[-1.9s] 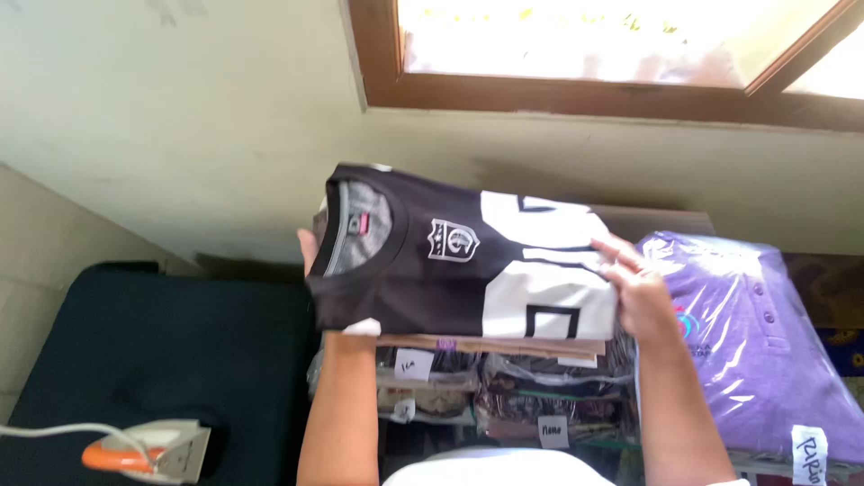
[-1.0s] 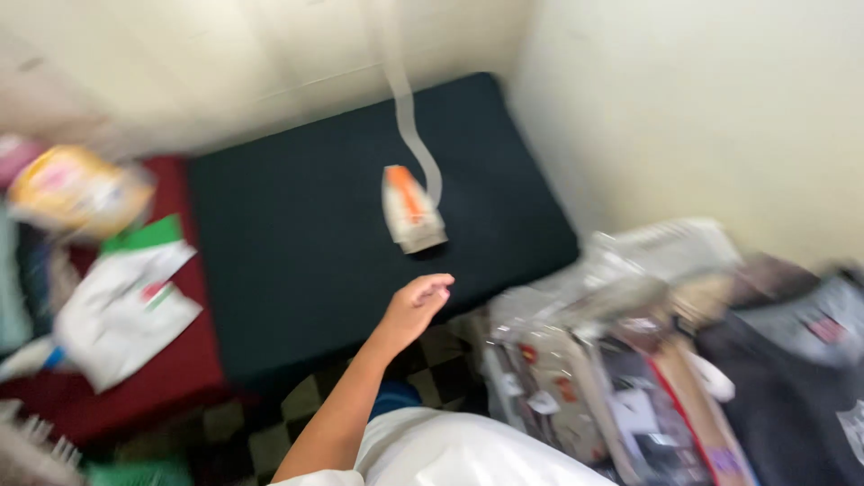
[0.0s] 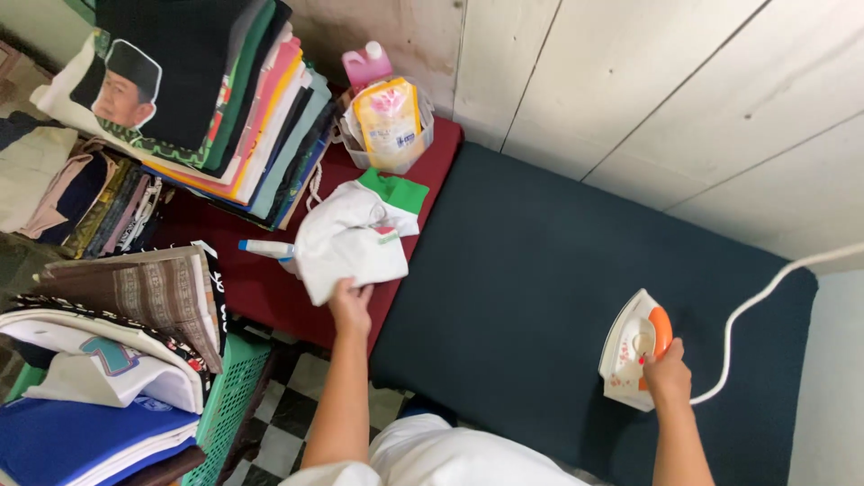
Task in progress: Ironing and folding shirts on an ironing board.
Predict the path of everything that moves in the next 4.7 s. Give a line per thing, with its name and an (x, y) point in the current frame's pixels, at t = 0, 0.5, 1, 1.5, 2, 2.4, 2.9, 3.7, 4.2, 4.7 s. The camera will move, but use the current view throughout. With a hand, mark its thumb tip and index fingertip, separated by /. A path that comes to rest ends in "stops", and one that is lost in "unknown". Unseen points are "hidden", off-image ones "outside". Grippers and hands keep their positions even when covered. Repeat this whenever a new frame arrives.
white long-sleeve shirt with green collar: (355, 236) (528, 340) (521, 371) (574, 392) (703, 421) (695, 460) (638, 224) (484, 276) (471, 248) (471, 248)
white iron with orange handle: (637, 348) (681, 349) (687, 364) stops
pink spray bottle with blue and white nozzle: (277, 252) (277, 252) (277, 252) (277, 252) (277, 252) (277, 252) (277, 252) (277, 252) (283, 247) (411, 311)
left hand: (352, 280)/(348, 270) (497, 390)/(496, 389) (476, 342)/(464, 335) (602, 416)/(615, 411) (561, 440)/(587, 400) (447, 394)/(441, 368) (363, 75)/(368, 25) (364, 333)/(361, 319) (320, 248)/(298, 241) (418, 347)/(421, 321)
right hand: (646, 353)/(687, 336) (691, 359)/(717, 340) (550, 379)/(554, 367) (561, 362)/(543, 345) (824, 376)/(798, 335) outside outside (575, 390)/(562, 374) (440, 330)/(432, 318) (408, 316)/(410, 294)

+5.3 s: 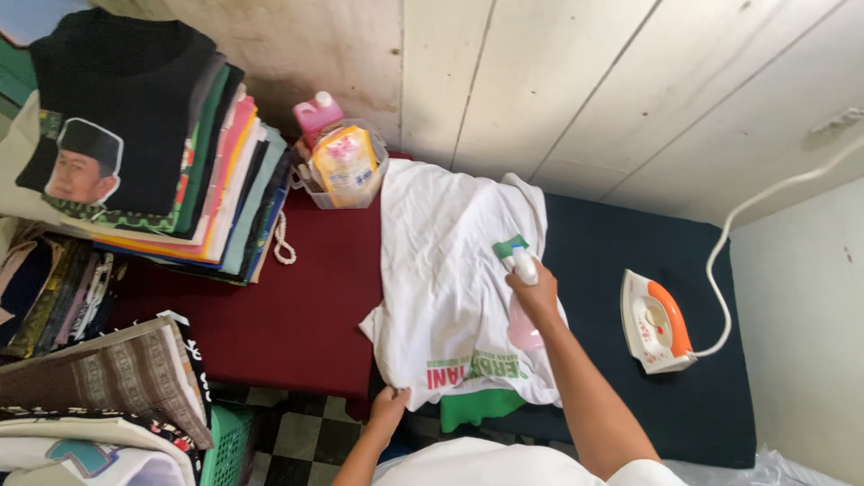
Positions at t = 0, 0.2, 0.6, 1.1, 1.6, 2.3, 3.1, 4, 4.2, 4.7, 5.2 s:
white long-sleeve shirt with green collar: (459, 283) (462, 286) (516, 294) (489, 280) (490, 285) (609, 252) (604, 181) (493, 262) stops
pink spray bottle with blue and white nozzle: (524, 294) (548, 350) (564, 421) (506, 369) (429, 369) (861, 338) outside (561, 323) (583, 332) (460, 354) (281, 282)
left hand: (411, 390)/(408, 390) (392, 372)/(396, 365) (478, 355)/(488, 347) (433, 356)/(438, 354) (502, 405)/(501, 407) (389, 357)/(384, 337) (428, 143)/(438, 142) (423, 382)/(423, 375) (427, 385)/(428, 377) (467, 375)/(458, 343) (317, 290)/(300, 280)
right hand: (507, 283)/(515, 274) (524, 331)/(536, 313) (524, 397)/(505, 374) (481, 350)/(461, 327) (446, 370)/(427, 349) (811, 319)/(862, 285) (857, 250)/outside (535, 312)/(545, 295) (561, 320)/(570, 306) (441, 360)/(443, 328) (462, 360)/(463, 342)

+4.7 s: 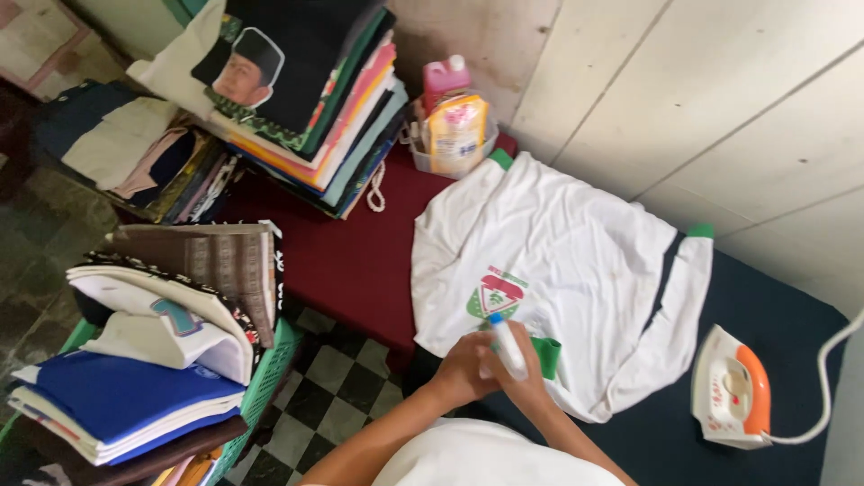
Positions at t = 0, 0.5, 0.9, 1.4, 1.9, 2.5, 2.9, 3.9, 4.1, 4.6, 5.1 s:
white long-sleeve shirt with green collar: (553, 277) (553, 277) (553, 277) (553, 277) (568, 292) (562, 282) (573, 282) (608, 254) (634, 243) (543, 254) (533, 254)
white iron with orange handle: (732, 389) (732, 389) (732, 389) (731, 408) (842, 448) outside stops
pink spray bottle with blue and white nozzle: (508, 354) (364, 239) (355, 240) (339, 235) stops
left hand: (499, 378)/(500, 345) (385, 249)/(373, 235) (378, 256)/(353, 233) (465, 394)/(462, 399) (538, 384)/(538, 377) (483, 382)/(482, 383) (559, 367)/(572, 384) (539, 229)/(527, 213) (543, 223)/(530, 193) (465, 338)/(454, 323) (447, 339)/(445, 328)
right hand: (482, 354)/(493, 325) (497, 363)/(502, 347) (580, 405)/(589, 392) (733, 426)/(756, 415) (756, 414)/(773, 402) (666, 368)/(666, 359) (699, 450)/(711, 450) (838, 412)/(851, 398) outside (712, 485)/(719, 485) (715, 477)/outside

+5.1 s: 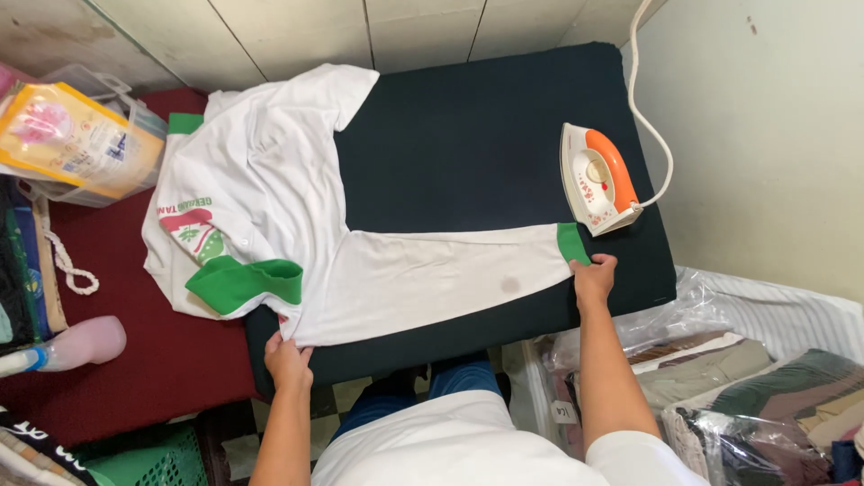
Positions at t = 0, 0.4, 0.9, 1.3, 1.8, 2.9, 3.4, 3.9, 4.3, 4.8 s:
white long-sleeve shirt with green collar: (277, 209) (278, 209) (288, 212) (285, 204) (288, 208) (298, 210) (278, 206) stops
white iron with orange handle: (599, 180) (581, 183) (496, 236) (353, 357) (311, 358) (342, 274) (493, 259) (396, 315) (499, 296) (376, 339)
right hand: (573, 263)/(593, 258) (607, 197)/(628, 167) (556, 237)/(566, 220) (446, 328)/(437, 314) (399, 320)/(385, 312) (391, 259)/(385, 251) (518, 266)/(512, 249) (423, 314)/(405, 307) (526, 300)/(519, 287) (420, 330)/(405, 323)

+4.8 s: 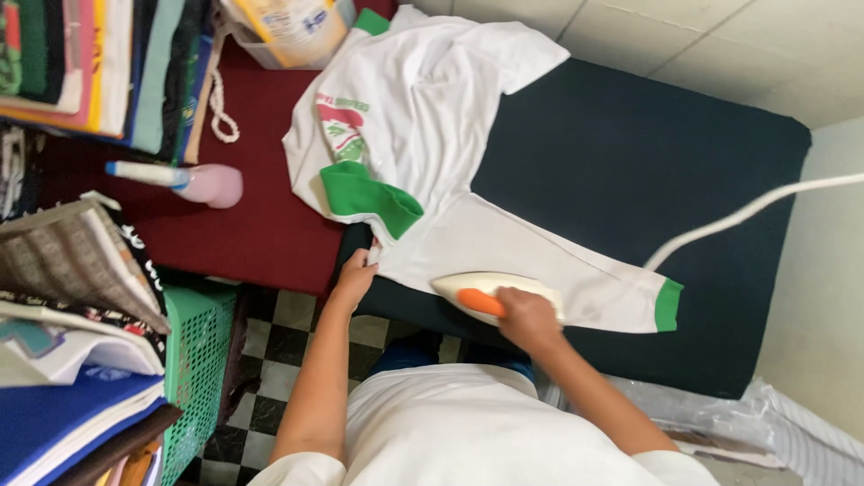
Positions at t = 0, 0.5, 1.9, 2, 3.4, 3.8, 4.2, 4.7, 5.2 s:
white long-sleeve shirt with green collar: (412, 142) (419, 139) (407, 142) (399, 138) (400, 165) (407, 163) (294, 226) (403, 200) (404, 180)
white iron with orange handle: (489, 300) (486, 286) (529, 276) (559, 293) (695, 204) stops
left hand: (378, 264)/(377, 259) (376, 265)/(374, 260) (377, 266)/(377, 260) (374, 267)/(374, 260) (379, 237)/(375, 227) (342, 194)/(355, 171) (222, 236)/(223, 192) (402, 117)/(416, 119) (477, 98)/(461, 100)
right hand: (509, 312)/(499, 299) (494, 293)/(490, 283) (554, 289)/(561, 280) (587, 307)/(599, 298) (585, 342)/(594, 298) (641, 323)/(639, 299) (628, 328)/(621, 319) (676, 346)/(678, 341) (713, 323)/(721, 324)

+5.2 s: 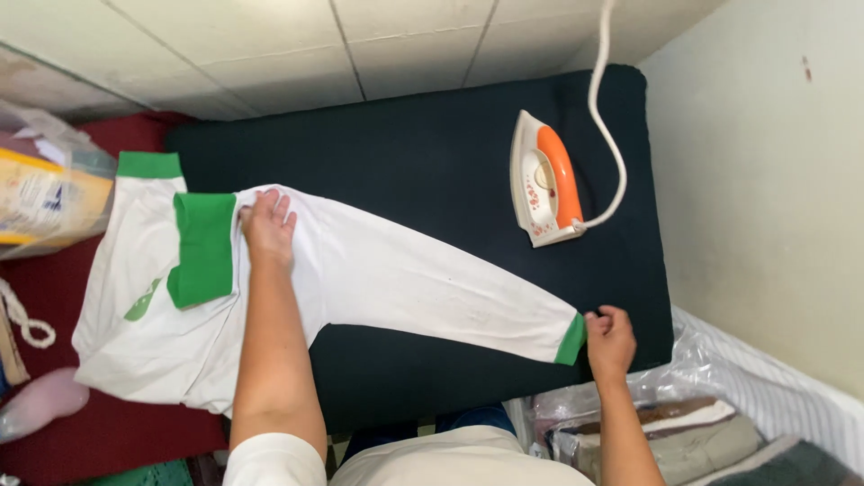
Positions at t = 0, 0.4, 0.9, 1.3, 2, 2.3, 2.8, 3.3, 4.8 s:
white iron with orange handle: (545, 181) (558, 182) (440, 278) (387, 245) (396, 273) (405, 222) (471, 250) (509, 285) (450, 308)
left hand: (260, 197)/(253, 198) (361, 322)/(365, 308) (312, 366)/(308, 343) (305, 364)/(308, 343) (337, 380)/(318, 341) (341, 381)/(323, 340) (346, 388)/(320, 341) stops
right hand: (585, 313)/(594, 309) (559, 188)/(583, 155) (429, 291)/(435, 274) (349, 258)/(366, 252) (354, 283)/(376, 272) (376, 239)/(389, 222) (464, 272)/(466, 258) (507, 307)/(509, 293) (436, 343)/(438, 325)

